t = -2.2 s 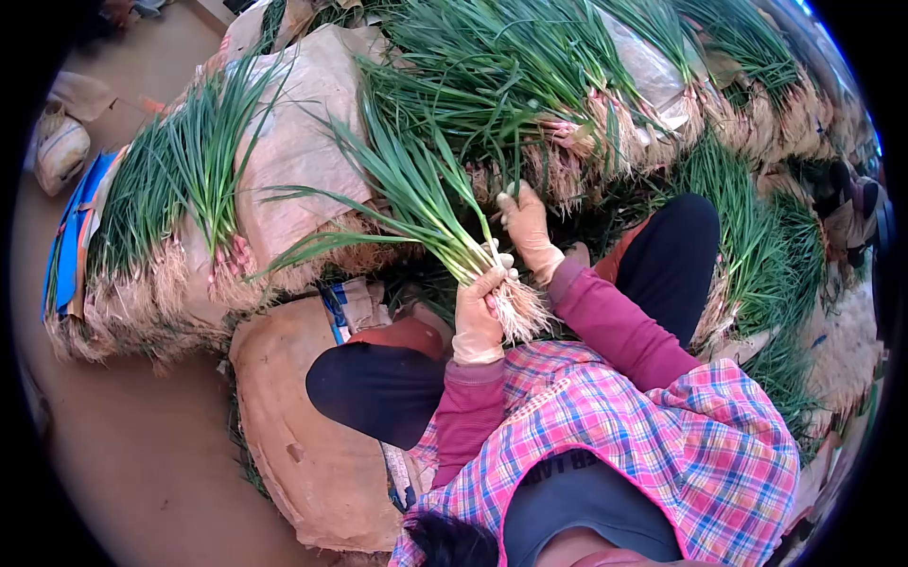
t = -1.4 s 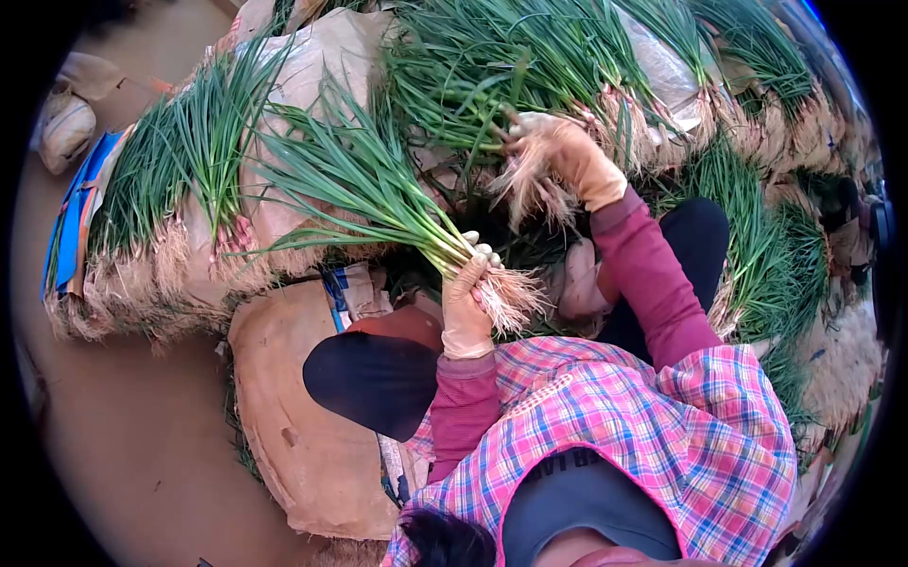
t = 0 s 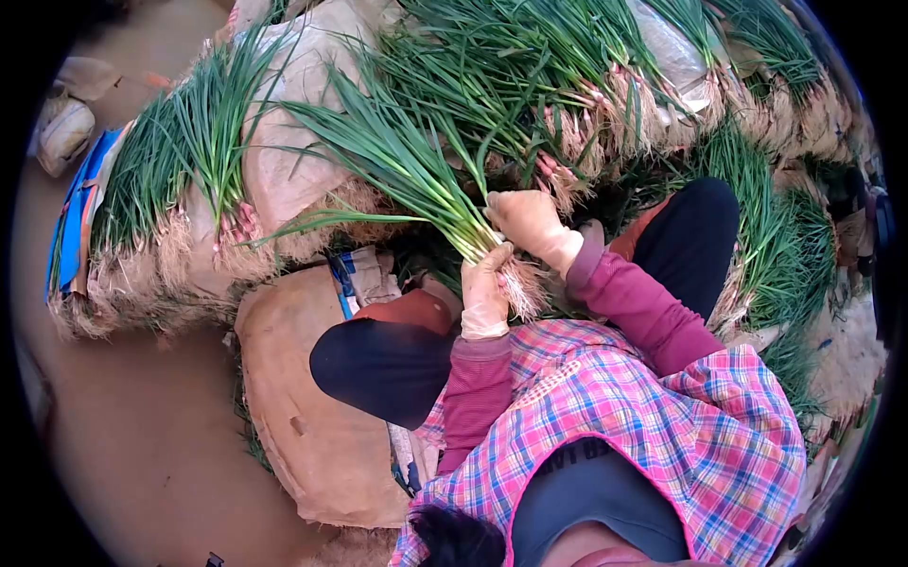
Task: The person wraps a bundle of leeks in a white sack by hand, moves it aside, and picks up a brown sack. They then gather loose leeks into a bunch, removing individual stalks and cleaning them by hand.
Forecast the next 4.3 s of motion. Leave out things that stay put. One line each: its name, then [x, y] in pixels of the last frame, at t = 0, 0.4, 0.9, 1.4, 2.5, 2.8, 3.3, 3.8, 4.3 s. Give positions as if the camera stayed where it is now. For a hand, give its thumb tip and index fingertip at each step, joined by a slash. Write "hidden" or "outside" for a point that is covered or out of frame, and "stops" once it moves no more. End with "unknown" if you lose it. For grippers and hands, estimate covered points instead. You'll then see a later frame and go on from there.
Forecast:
single leek stalk: hidden hidden hidden [495, 84] [459, 192] hidden hidden hidden hidden
single leek stalk: hidden hidden hidden hidden hidden [507, 138] [497, 181] [495, 167] [489, 157]
left hand: [507, 245]/[496, 234] [512, 247]/[505, 232] [488, 253]/[482, 233] [482, 243]/[471, 216] [472, 253]/[474, 230] [489, 249]/[490, 218] [496, 246]/[495, 220] [505, 251]/[502, 238] [487, 244]/[491, 226]
right hand: [488, 211]/[500, 210] [476, 182]/[479, 177] [502, 189]/[502, 193] [546, 116]/[542, 123] [492, 190]/[492, 192] [537, 167]/[550, 165] [524, 227]/[516, 223] [498, 194]/[505, 195] [497, 160]/[478, 169]

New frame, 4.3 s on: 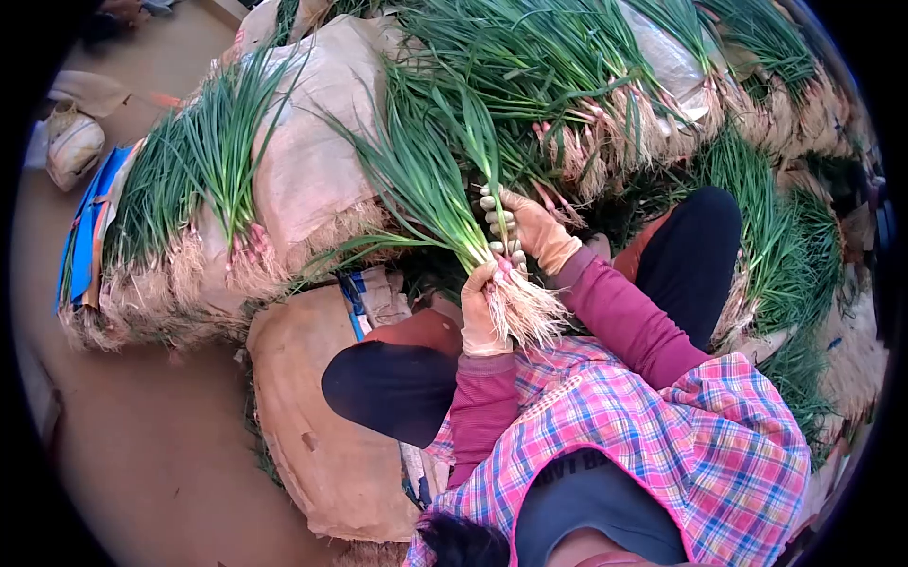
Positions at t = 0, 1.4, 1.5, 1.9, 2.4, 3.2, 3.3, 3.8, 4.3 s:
bunch of green leeks: [443, 213] [458, 220] [452, 220] [449, 226] [450, 220] [461, 224] [457, 221] [450, 224] [460, 217]
single leek stalk: hidden [522, 164] [522, 164] [522, 164] [522, 164] [522, 164] [522, 164] [522, 164] [498, 188]
left hand: [492, 263]/[496, 245] [512, 260]/[508, 241] [509, 257]/[505, 241] [506, 265]/[502, 246] [496, 264]/[506, 249] [508, 265]/[512, 244] [512, 264]/[513, 242] [504, 264]/[505, 240] [516, 260]/[514, 237]
right hand: [500, 179]/[483, 189] [527, 200]/[526, 204] [517, 207]/[518, 210] [512, 179]/[514, 181] [498, 201]/[500, 210] [512, 225]/[513, 230] [508, 199]/[506, 211] [519, 226]/[528, 233] [516, 213]/[510, 225]

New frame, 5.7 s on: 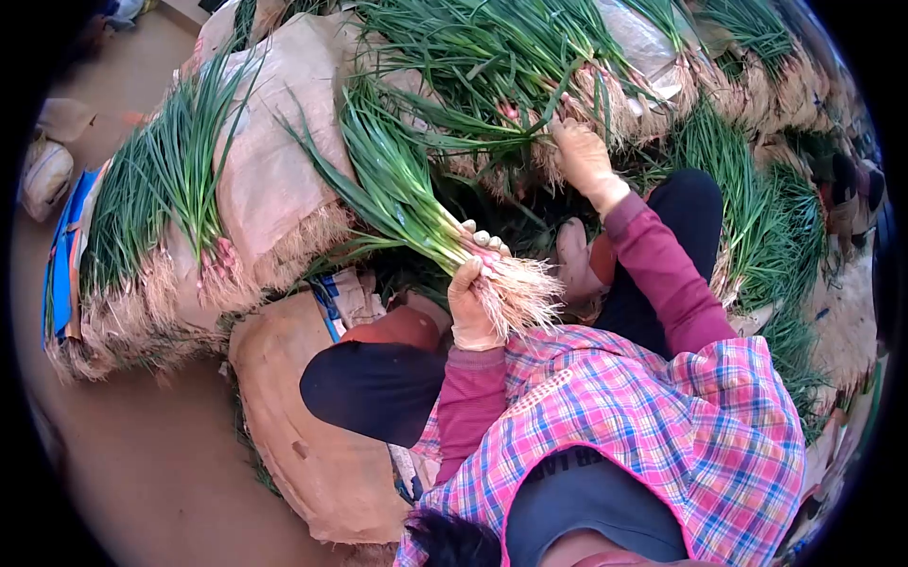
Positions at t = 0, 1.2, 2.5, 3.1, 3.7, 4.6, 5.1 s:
bunch of green leeks: [418, 220] [431, 228] [439, 190] [435, 175] [450, 181] [446, 186] [447, 190]
single leek stalk: [504, 139] [489, 175] hidden hidden hidden hidden hidden
single leek stalk: hidden hidden hidden [493, 129] [489, 140] [491, 147] [496, 151]
left hand: [477, 260]/[471, 220] [488, 256]/[483, 227] [487, 217]/[485, 186] [502, 214]/[503, 189] [511, 222]/[513, 193] [518, 228]/[513, 208] [513, 230]/[510, 204]
right hand: [563, 140]/[559, 128] [513, 216]/[507, 210] [713, 201]/[712, 191] [533, 184]/[519, 165] [504, 137]/[499, 141] [496, 169]/[501, 156] [544, 222]/[551, 211]

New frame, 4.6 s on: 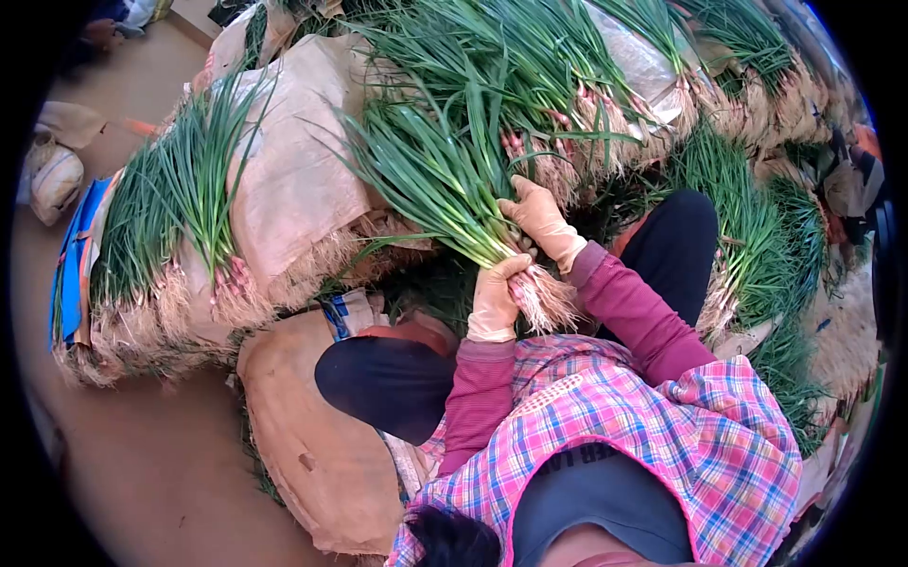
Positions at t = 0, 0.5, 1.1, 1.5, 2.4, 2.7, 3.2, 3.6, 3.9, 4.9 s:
bunch of green leeks: [454, 215] [455, 219] [427, 223] [446, 210] [452, 223] [440, 220] [444, 221] [442, 214] [455, 210] [467, 221]
single leek stalk: [497, 177] [502, 182] [441, 169] hidden hidden hidden hidden hidden hidden hidden
single leek stalk: hidden hidden [517, 87] [473, 159] [476, 179] [461, 186] [467, 181] hidden hidden hidden
single leek stalk: hidden hidden hidden hidden hidden hidden hidden [564, 89] [553, 119] [519, 162]
left hand: [522, 255]/[517, 236] [517, 258]/[514, 232] [479, 272]/[467, 219] [507, 247]/[503, 215] [510, 261]/[506, 237] [479, 261]/[487, 226] [499, 267]/[495, 234] [485, 258]/[488, 217] [502, 252]/[506, 218] [509, 266]/[520, 234]
right hand: [502, 198]/[506, 186] [547, 249]/[554, 238] [535, 116]/[538, 100] [502, 177]/[507, 180] [511, 178]/[512, 174] [535, 249]/[534, 248] [501, 208]/[504, 205] [570, 121]/[578, 115] [569, 148]/[564, 143] [522, 176]/[512, 183]

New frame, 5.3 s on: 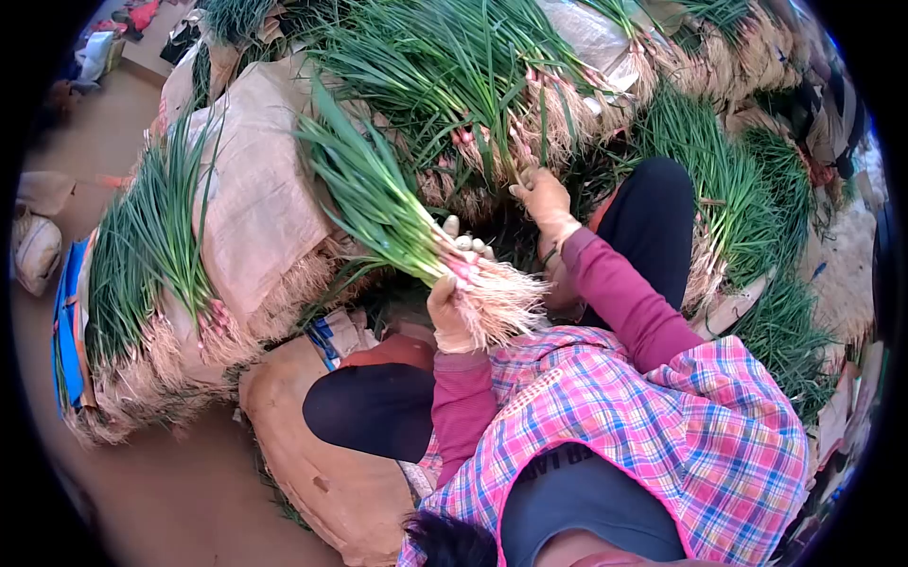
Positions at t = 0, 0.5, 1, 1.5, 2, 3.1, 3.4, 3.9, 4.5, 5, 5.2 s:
bunch of green leeks: [404, 234] [428, 231] [415, 238] [404, 238] [352, 262] [375, 234] [381, 225] [369, 237] [371, 237] [395, 226] [402, 229]
single leek stalk: [501, 139] [469, 169] [471, 176] hidden hidden hidden hidden hidden hidden hidden hidden
single leek stalk: hidden hidden hidden [496, 143] [705, 165] hidden hidden hidden hidden hidden hidden
single leek stalk: hidden hidden hidden hidden hidden hidden hidden [471, 52] [497, 64] [763, 104] [664, 97]
left hand: [453, 273]/[451, 222] [487, 269]/[487, 237] [474, 276]/[476, 237] [471, 277]/[463, 236] [426, 326]/[412, 263] [437, 280]/[431, 233] [443, 272]/[438, 227] [432, 278]/[429, 233] [433, 271]/[433, 231] [457, 265]/[452, 227] [462, 263]/[459, 227]
right hand: [511, 182]/[523, 175] [474, 181]/[474, 183] [495, 170]/[488, 174] [506, 172]/[496, 168] [700, 161]/[708, 149] [501, 95]/[507, 90] [505, 197]/[502, 188] [489, 89]/[492, 84] [508, 97]/[508, 101] [770, 151]/[762, 144] [660, 153]/[654, 148]

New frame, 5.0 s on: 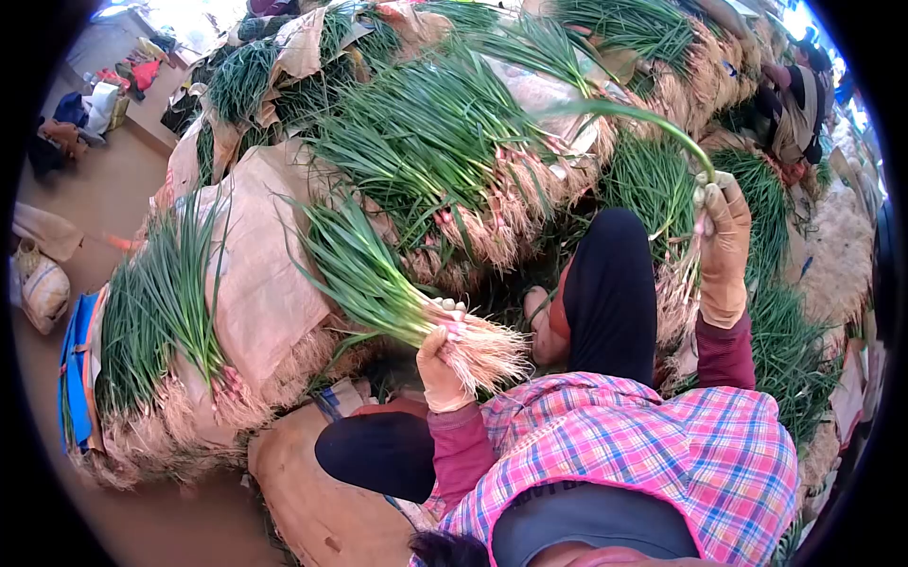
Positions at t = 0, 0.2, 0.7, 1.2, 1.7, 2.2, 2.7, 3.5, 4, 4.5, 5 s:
bunch of green leeks: [390, 301] [396, 303] [412, 301] [379, 320] [406, 302] [409, 307] [408, 308] [422, 310] [421, 311] [384, 335] [399, 317]
single leek stalk: [688, 142] [602, 161] [476, 227] [398, 263] hidden hidden hidden hidden hidden hidden hidden
single leek stalk: hidden hidden hidden hidden [455, 233] [451, 246] [450, 251] [466, 265] [470, 270] [397, 275] hidden
left hand: [444, 330]/[438, 298] [448, 328]/[444, 299] [475, 329]/[469, 303] [429, 356]/[421, 309] [458, 332]/[457, 295] [465, 334]/[463, 302] [459, 340]/[462, 307] [477, 338]/[480, 323] [483, 338]/[478, 317] [420, 392]/[410, 325] [450, 351]/[448, 308]
right hand: [699, 182]/[692, 178] [603, 210]/[599, 208] [476, 256]/[473, 262] [467, 293]/[474, 288] [480, 276]/[481, 271] [460, 258]/[456, 264] [457, 264]/[452, 273] [465, 288]/[472, 295] [488, 254]/[486, 260] [512, 292]/[504, 296] [478, 242]/[477, 245]

